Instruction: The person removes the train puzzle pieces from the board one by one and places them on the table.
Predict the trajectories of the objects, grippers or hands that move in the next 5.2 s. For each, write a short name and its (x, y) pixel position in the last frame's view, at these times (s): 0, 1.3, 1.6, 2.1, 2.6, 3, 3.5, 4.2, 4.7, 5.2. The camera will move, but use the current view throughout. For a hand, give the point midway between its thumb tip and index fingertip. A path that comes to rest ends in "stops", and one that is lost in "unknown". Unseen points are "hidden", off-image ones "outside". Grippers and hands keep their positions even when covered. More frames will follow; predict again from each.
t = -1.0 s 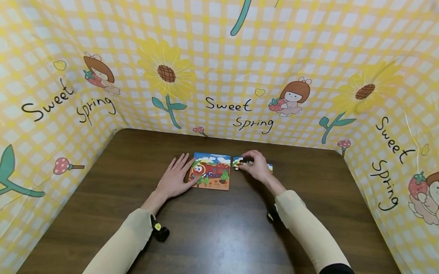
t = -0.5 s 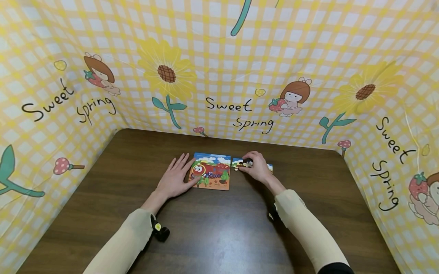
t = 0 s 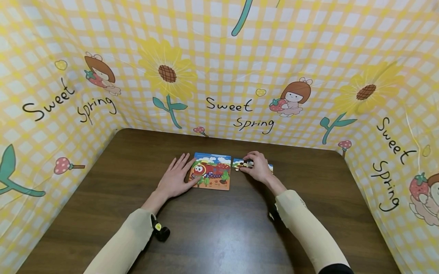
red train rear puzzle piece: (225, 172) (225, 172) (225, 172) (225, 172) (225, 172) (224, 172) (224, 172) (228, 171) (242, 172) (257, 177)
right hand: (234, 164) (213, 170) (214, 171) (214, 172) (214, 173) (214, 172) (216, 170) (223, 169) (238, 170) (254, 175)

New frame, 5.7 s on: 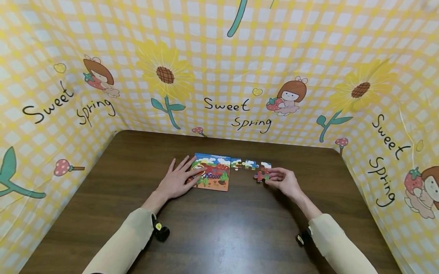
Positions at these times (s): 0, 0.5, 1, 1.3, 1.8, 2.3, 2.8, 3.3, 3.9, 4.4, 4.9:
right hand: (258, 175) (260, 178) (262, 179) (262, 180) (263, 178) (262, 167) (242, 163) (218, 167) (208, 168) (205, 170) (205, 170)

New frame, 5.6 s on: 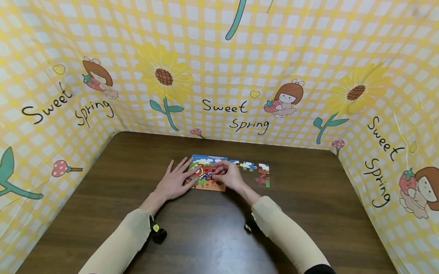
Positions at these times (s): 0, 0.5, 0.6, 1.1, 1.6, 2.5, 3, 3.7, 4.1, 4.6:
red train body puzzle piece with blue wheels: (210, 172) (220, 171) (222, 171) (237, 173) (244, 174) (248, 177) stops
right hand: (206, 170) (216, 169) (218, 169) (234, 172) (241, 174) (244, 177) (244, 178) (243, 177) (241, 169) (227, 164)

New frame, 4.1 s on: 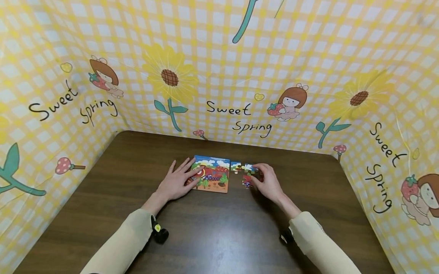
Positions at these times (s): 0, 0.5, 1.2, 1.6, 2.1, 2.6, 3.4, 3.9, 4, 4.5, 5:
right hand: (243, 171) (229, 166) (212, 164) (202, 165) (199, 169) (199, 171) (201, 171) (200, 167) (200, 167) (196, 170) (197, 171)

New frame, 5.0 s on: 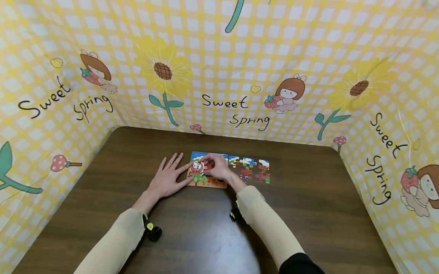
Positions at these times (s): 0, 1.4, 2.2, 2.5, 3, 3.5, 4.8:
train face puzzle piece: (197, 166) (206, 162) (211, 161) (222, 164) (231, 169) (232, 171) (231, 173)
right hand: (194, 166) (202, 161) (208, 161) (219, 163) (227, 169) (229, 171) (229, 172)

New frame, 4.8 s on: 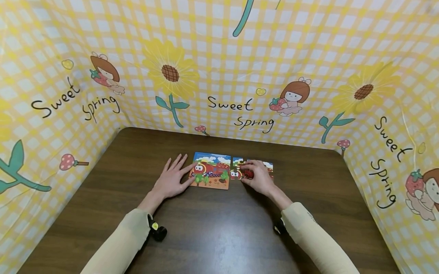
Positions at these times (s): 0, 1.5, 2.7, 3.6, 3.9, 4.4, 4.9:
orange cactus corner puzzle piece: (223, 182) (223, 181) (222, 180) (231, 179) (240, 182) (245, 187) (257, 192)
right hand: (234, 173) (211, 178) (210, 178) (223, 178) (232, 180) (239, 185) (251, 189)

